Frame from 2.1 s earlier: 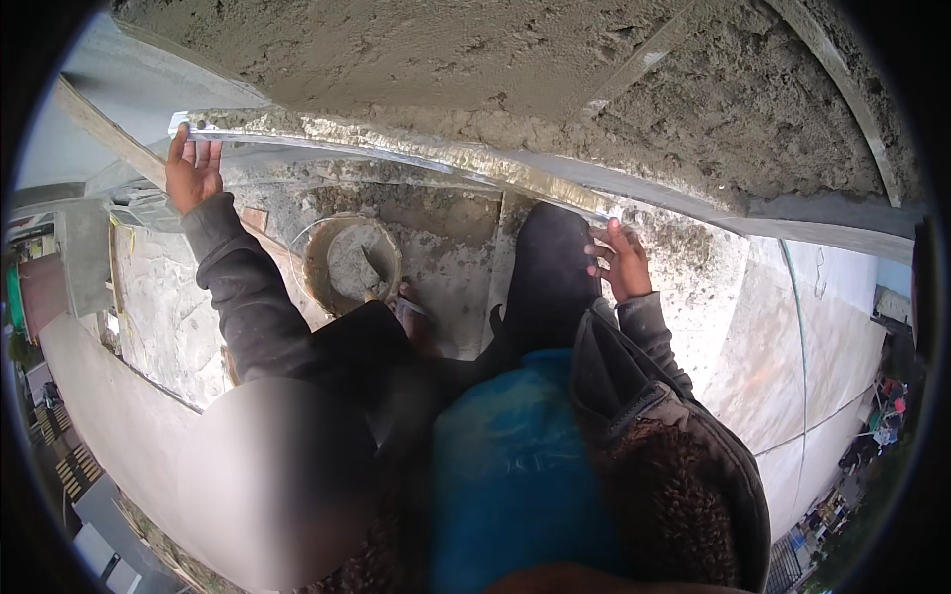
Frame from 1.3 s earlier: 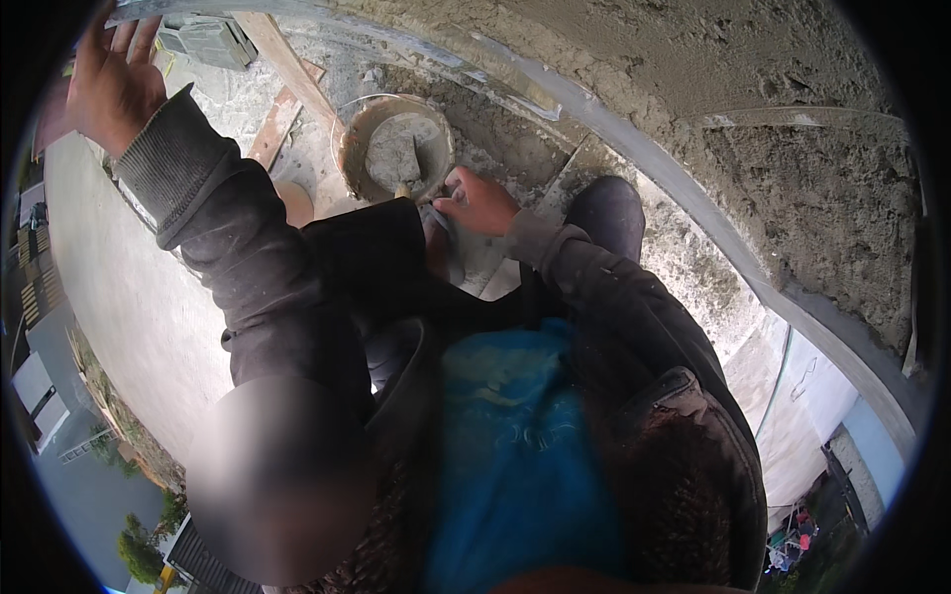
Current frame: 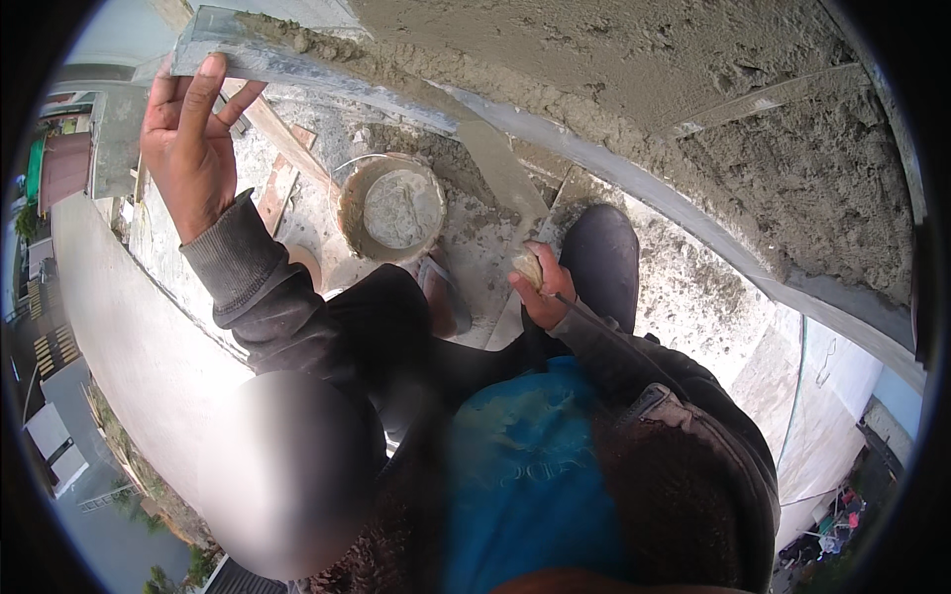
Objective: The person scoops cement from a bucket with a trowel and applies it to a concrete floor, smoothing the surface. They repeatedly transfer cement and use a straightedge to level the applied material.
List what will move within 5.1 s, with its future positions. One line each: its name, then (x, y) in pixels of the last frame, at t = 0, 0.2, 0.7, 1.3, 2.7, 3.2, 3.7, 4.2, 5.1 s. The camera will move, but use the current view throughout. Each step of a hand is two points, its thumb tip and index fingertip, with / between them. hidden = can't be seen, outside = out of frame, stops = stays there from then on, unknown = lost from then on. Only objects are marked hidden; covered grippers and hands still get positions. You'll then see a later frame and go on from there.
long metal straightedge: (357, 74) (362, 60) (369, 98) (370, 102) (355, 109) (374, 94) (261, 106) (194, 148) (203, 150)
wooden-handled trowel: (505, 186) (526, 96) (506, 146) (547, 160) (518, 165) (471, 124) (452, 190) (445, 145) (368, 68)
left hand: (212, 65)/(206, 45) (258, 38)/(235, 13) (201, 106)/(172, 75) (163, 84)/(154, 57) (185, 86)/(161, 57) (305, 43)/(257, 5) (88, 138)/(80, 125) (53, 217)/(47, 218) (73, 210)/(59, 212)
right hand: (508, 277)/(518, 246) (504, 264)/(522, 203) (494, 234)/(507, 196) (529, 220)/(540, 196) (529, 219)/(529, 193) (492, 210)/(491, 164) (488, 261)/(489, 228) (475, 196)/(488, 167) (394, 87)/(415, 72)

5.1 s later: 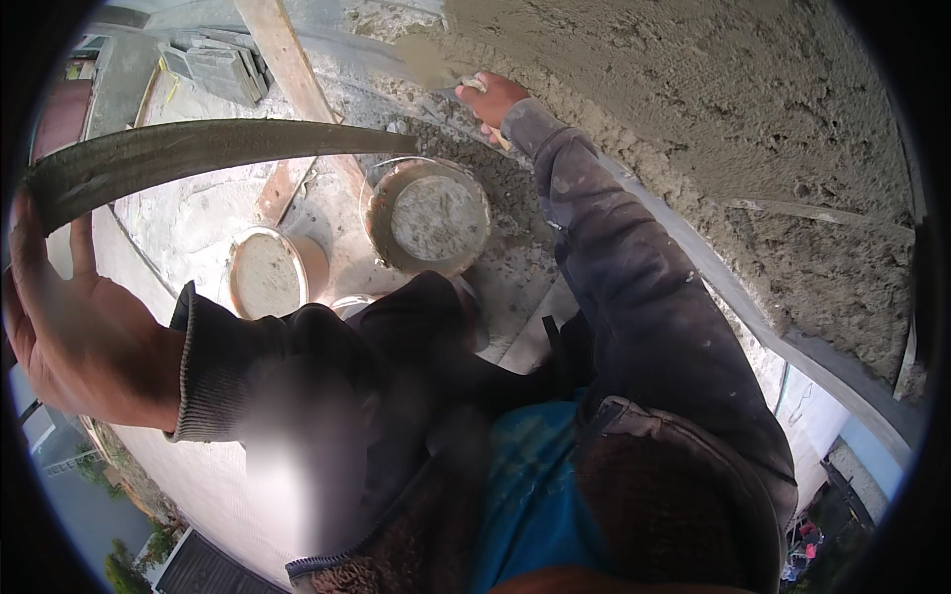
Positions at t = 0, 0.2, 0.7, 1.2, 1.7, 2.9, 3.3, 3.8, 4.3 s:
long metal straightedge: (245, 141) (233, 150) (235, 141) (223, 138) (239, 127) (247, 133) (258, 121) (275, 108) (270, 108)
wooden-handled trowel: (437, 67) (443, 70) (460, 97) (409, 99) (387, 52) (452, 220) (464, 96) (539, 126) (479, 177)
right hand: (457, 93)/(476, 79) (474, 93)/(490, 77) (500, 139)/(512, 105) (440, 140)/(435, 141) (365, 77)/(389, 73) (486, 251)/(485, 242) (493, 131)/(508, 121) (573, 145)/(582, 134) (531, 217)/(536, 190)

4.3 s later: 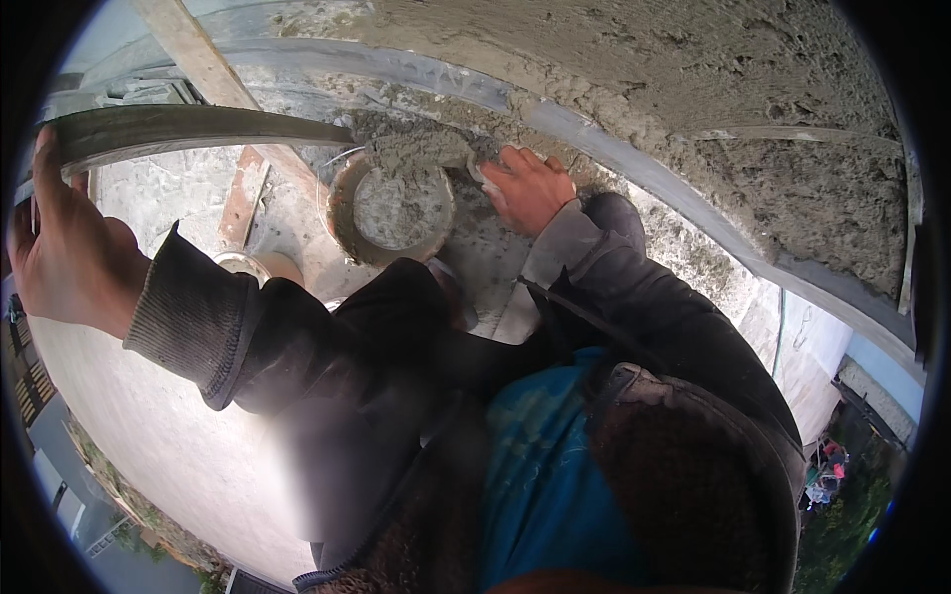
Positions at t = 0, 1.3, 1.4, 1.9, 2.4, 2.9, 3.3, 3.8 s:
long metal straightedge: (201, 126) (197, 112) (206, 108) (243, 87) (264, 80) (242, 91) (260, 100) (271, 84)
wooden-handled trowel: (434, 151) (441, 59) (420, 105) (516, 108) (592, 137) (552, 133) (545, 153) (629, 169)
right hand: (496, 182)/(496, 154) (480, 102)/(484, 75) (476, 147)/(475, 119) (551, 145)/(564, 129) (633, 157)/(642, 143) (605, 176)/(613, 152) (593, 193)/(596, 172) (668, 196)/(676, 183)

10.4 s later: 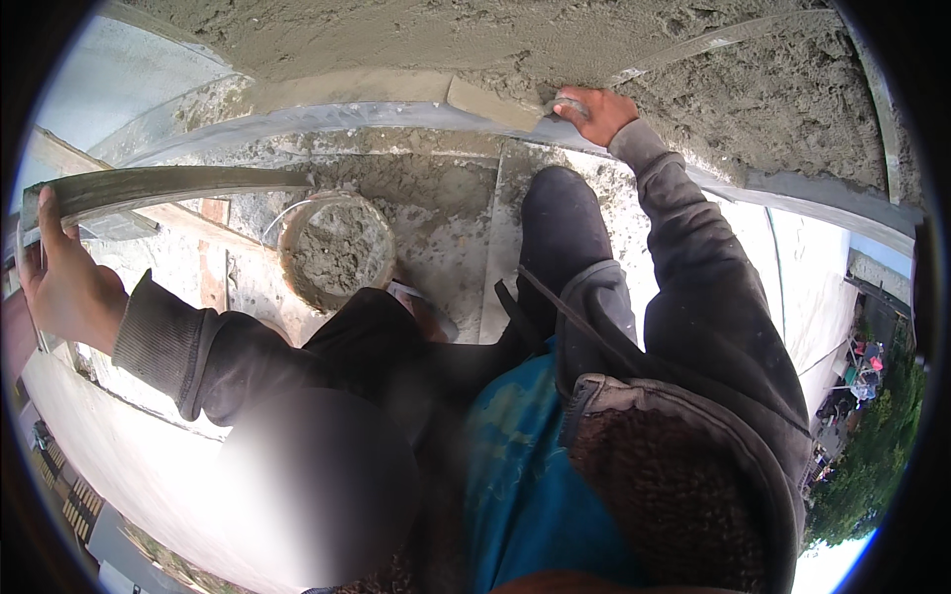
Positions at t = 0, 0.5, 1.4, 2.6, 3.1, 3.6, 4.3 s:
long metal straightedge: (178, 183) (170, 184) (163, 141) (159, 173) stops
wooden-handled trowel: (505, 105) (381, 162) (474, 203) (518, 195) (495, 198) (434, 191) (379, 229)
bucket of cement mortar: (337, 251) (337, 251) (337, 251) (337, 251) (336, 239) (372, 254) (377, 269)
left hand: (51, 189)/(49, 212) (69, 180)/(75, 196) (135, 109)/(119, 122) (454, 3)/outside (351, 278)/(358, 292) (398, 283)/(409, 294) (355, 386)/(339, 379)
right hand: (555, 110)/(563, 94) (461, 206)/(451, 181) (516, 249)/(520, 222) (554, 239)/(554, 213) (545, 221)/(545, 193) (494, 215)/(487, 182) (438, 228)/(422, 210)

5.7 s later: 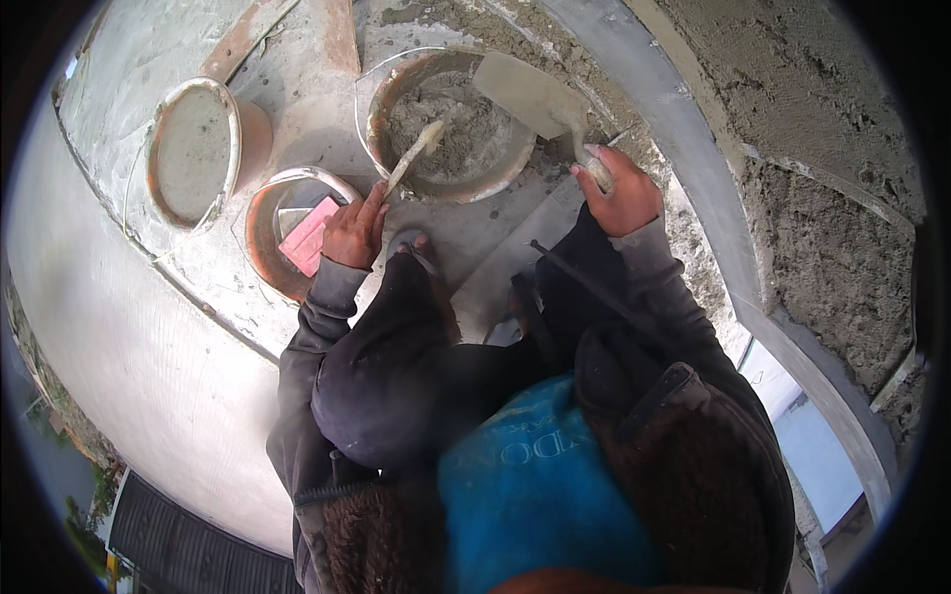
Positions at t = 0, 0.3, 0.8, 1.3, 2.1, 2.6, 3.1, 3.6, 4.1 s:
wooden-handled trowel: (542, 104) (541, 120) (514, 123) (521, 108) (494, 113) (520, 79) hidden hidden hidden
wooden-handled paintbrush: (409, 160) (320, 244) (319, 251) (399, 163) (317, 266) (365, 175) (290, 264) (285, 243) (279, 216)
left hand: (380, 213)/(380, 183) (311, 294)/(299, 274) (311, 284)/(304, 269) (365, 211)/(364, 188) (306, 298)/(309, 293) (336, 218)/(334, 199) (287, 288)/(280, 280) (283, 269)/(280, 262) (281, 251)/(271, 240)
right hand: (578, 172)/(593, 150) (577, 184)/(585, 163) (553, 182)/(559, 159) (557, 172)/(565, 148) (544, 163)/(546, 140) (566, 143)/(577, 119) unknown

